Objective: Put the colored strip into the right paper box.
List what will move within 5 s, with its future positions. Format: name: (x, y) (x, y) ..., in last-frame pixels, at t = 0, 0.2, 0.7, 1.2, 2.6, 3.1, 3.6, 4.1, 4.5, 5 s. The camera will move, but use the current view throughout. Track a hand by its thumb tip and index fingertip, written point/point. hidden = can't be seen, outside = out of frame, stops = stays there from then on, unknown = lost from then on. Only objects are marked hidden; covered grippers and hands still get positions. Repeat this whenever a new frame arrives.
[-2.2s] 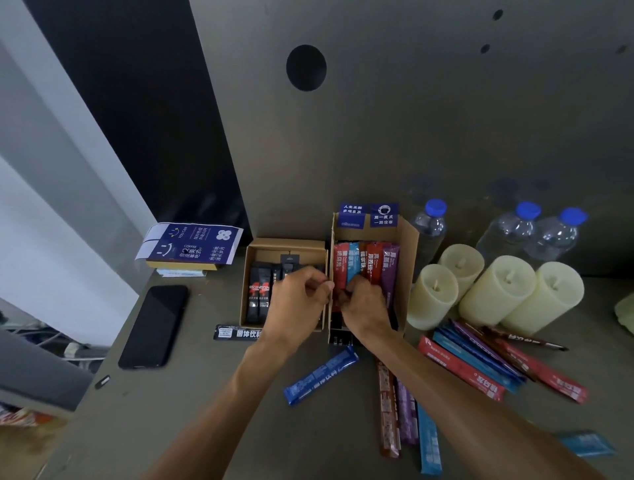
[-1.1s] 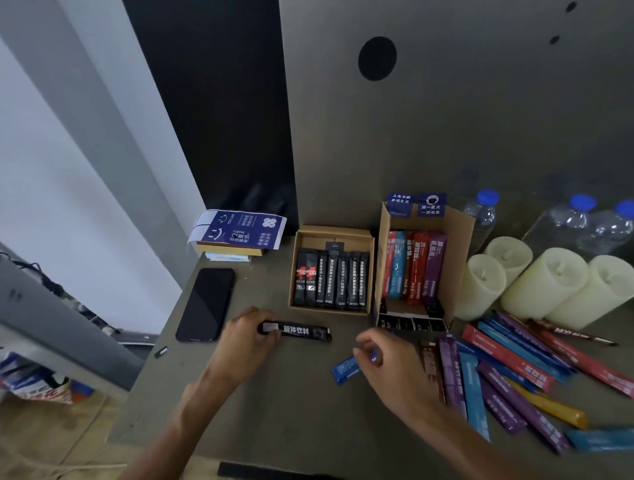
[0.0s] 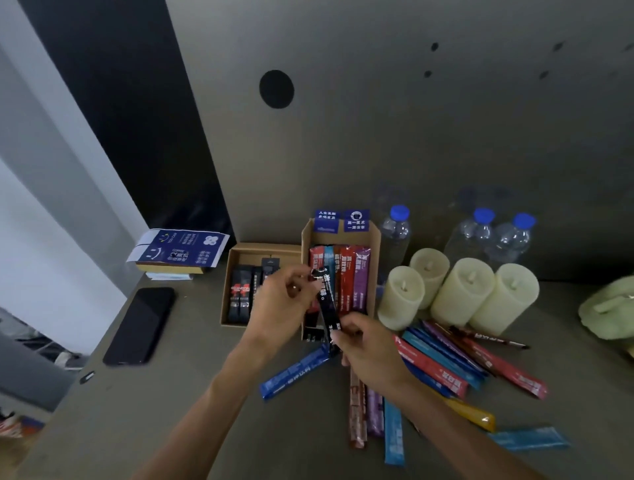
black strip packet: (327, 305) (327, 283) (326, 275) stops
dark blue strip packet: (295, 371) (295, 371) (295, 371) (295, 371) (323, 354) (321, 339) (344, 279) (336, 276) stops
left hand: (319, 283)/(316, 276) (305, 267)/(292, 239) (307, 264)/(303, 253) (305, 266)/(301, 257) (284, 322)/(294, 338) (315, 335)/(313, 346) (338, 295)/(338, 291) (335, 294)/(327, 277) (345, 297)/(339, 286) (421, 391)/(422, 383)
right hand: (334, 331)/(336, 338) (332, 307)/(330, 310) (332, 293)/(329, 285) (331, 289)/(329, 289) (330, 382)/(326, 385) (332, 369)/(329, 373) (368, 330)/(378, 323) (371, 323)/(370, 326) (370, 322)/(370, 326) (459, 405)/(455, 394)

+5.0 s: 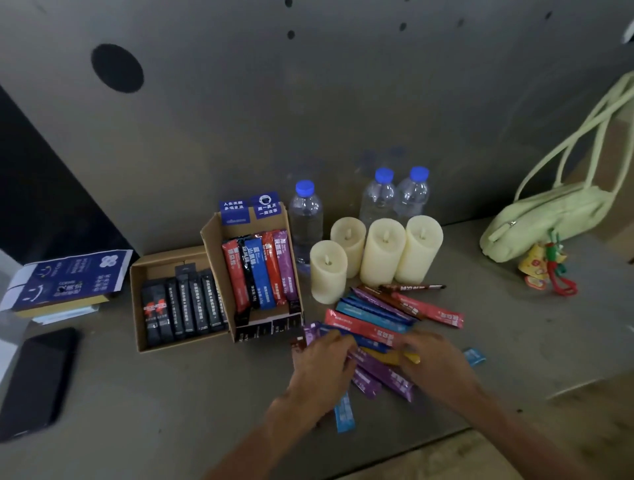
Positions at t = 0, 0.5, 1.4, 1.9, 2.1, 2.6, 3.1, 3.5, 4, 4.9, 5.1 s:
yellow strip packet: (390, 356) (391, 354) (366, 312) (272, 293) (268, 268) (282, 264) (284, 263) (284, 263) (286, 268) stops
light blue strip packet: (343, 410) (343, 410) (343, 410) (343, 410) (343, 410) (343, 410) (343, 410) (343, 410) (343, 410) (337, 377) (335, 365)
left hand: (358, 355)/(358, 348) (354, 356)/(359, 344) (329, 322)/(331, 325) (276, 320)/(278, 324) (271, 293)/(271, 292) (285, 287)/(283, 282) (278, 286)/(282, 279) (281, 282)/(286, 275) (280, 356)/(291, 353) (297, 349)/(301, 333) (289, 351)/(294, 337)
right hand: (394, 356)/(390, 347) (416, 355)/(409, 356) (395, 303)/(387, 311) (312, 283)/(309, 289) (309, 303)/(307, 304) (312, 316)/(302, 315) (302, 311)/(301, 316) (301, 311)/(299, 314) (328, 358)/(323, 360) (354, 378)/(343, 377) (354, 356)/(335, 359)

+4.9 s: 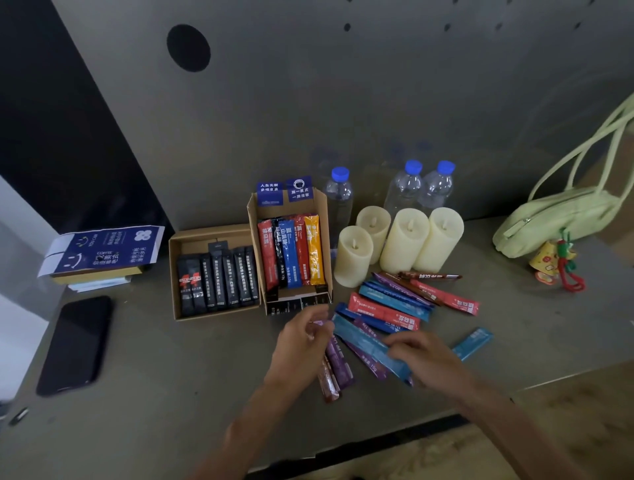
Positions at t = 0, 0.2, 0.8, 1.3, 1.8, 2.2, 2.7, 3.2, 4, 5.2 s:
light blue strip packet: (369, 346) (368, 336) (339, 303) (335, 306) (303, 250) stops
brown strip packet: (327, 376) (327, 376) (327, 376) (327, 376) (327, 376) (327, 376) (327, 376) (327, 376) (320, 363) (309, 325)
left hand: (332, 320)/(336, 307) (323, 323)/(328, 310) (334, 340)/(336, 344) (324, 327)/(329, 323) (303, 264)/(301, 263) (304, 265)/(302, 263) (304, 267)/(298, 250) (308, 272)/(306, 260) (302, 373)/(320, 349) (312, 339)/(321, 335)
right hand: (386, 348)/(377, 346) (387, 327)/(370, 329) (363, 283)/(347, 292) (345, 277)/(337, 290) (330, 277)/(339, 266) (325, 284)/(331, 270) (322, 280)/(326, 268) (328, 292)/(332, 282) (322, 394)/(330, 374) (331, 340)/(326, 340)

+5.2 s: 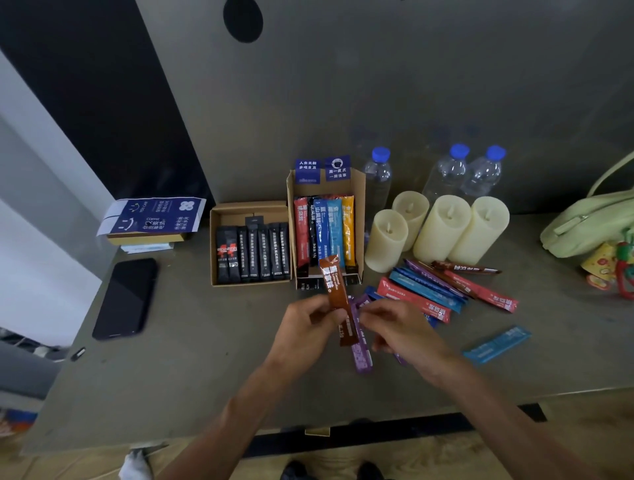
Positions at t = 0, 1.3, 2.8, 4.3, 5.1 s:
brown strip packet: (339, 301) (305, 230) stops
purple strip packet: (359, 338) (359, 338) (359, 338) (366, 296) (319, 238)
left hand: (341, 315)/(350, 311) (294, 236)/(293, 227) (302, 285)/(300, 282) (338, 331)/(340, 318) (295, 263)/(292, 258)
right hand: (360, 317)/(355, 317) (306, 252)/(307, 248) (352, 326)/(354, 330) (387, 280)/(380, 285) (321, 247)/(321, 251)

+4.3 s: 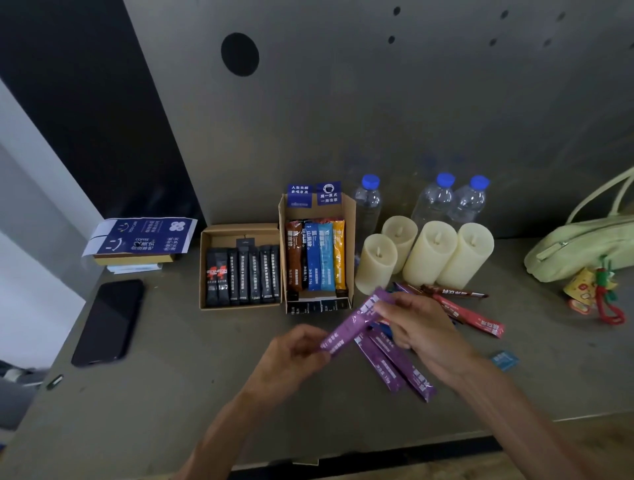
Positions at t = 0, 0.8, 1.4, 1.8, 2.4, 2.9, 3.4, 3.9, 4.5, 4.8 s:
purple strip packet: (356, 323) (309, 261) (305, 259) (305, 258) (304, 252) (304, 252) (305, 257) stops
purple strip packet: (403, 365) hidden hidden hidden hidden hidden hidden (401, 361) (392, 339) (388, 318)
left hand: (328, 359)/(330, 345) (285, 288)/(282, 283) (285, 281)/(287, 276) (284, 280)/(286, 274) (283, 282)/(285, 275) (284, 286)/(285, 278) (329, 349)/(333, 348) (367, 358)/(379, 342) (371, 320)/(373, 314) (353, 322)/(356, 320)
right hand: (377, 308)/(370, 313) (311, 272)/(311, 275) (308, 269)/(313, 263) (304, 268)/(311, 263) (301, 269)/(307, 257) (300, 272)/(307, 261) (363, 347)/(372, 345) (406, 378)/(414, 373) (399, 360)/(397, 357) (405, 320)/(403, 332)

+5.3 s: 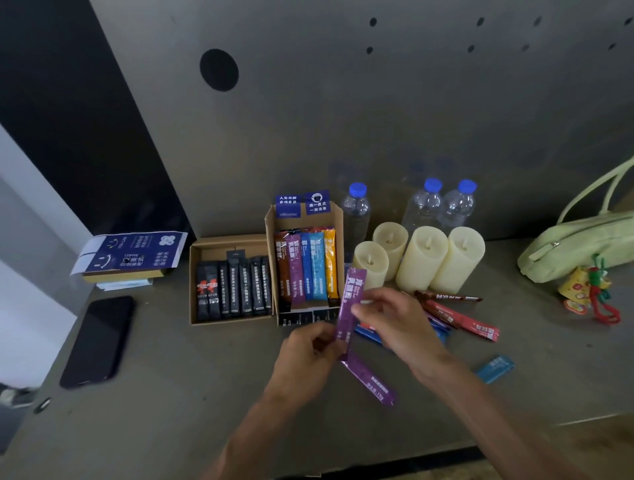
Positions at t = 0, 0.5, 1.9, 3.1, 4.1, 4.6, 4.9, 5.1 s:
purple strip packet: (349, 311) (318, 275) (330, 260) stops
purple strip packet: (368, 379) (368, 379) (368, 379) (328, 325) (313, 269) (309, 269) stops
left hand: (342, 344)/(348, 342) (317, 305)/(320, 304) (320, 291)/(319, 290) (324, 307)/(325, 314) (311, 288)/(314, 285) (282, 277)/(274, 277) stops
right hand: (354, 307)/(353, 303) (347, 299)/(348, 296) (358, 327)/(356, 326) (343, 355)/(342, 358) (325, 298)/(323, 293) (303, 294)/(312, 282) (303, 291)/(311, 279) (308, 290)/(314, 280)

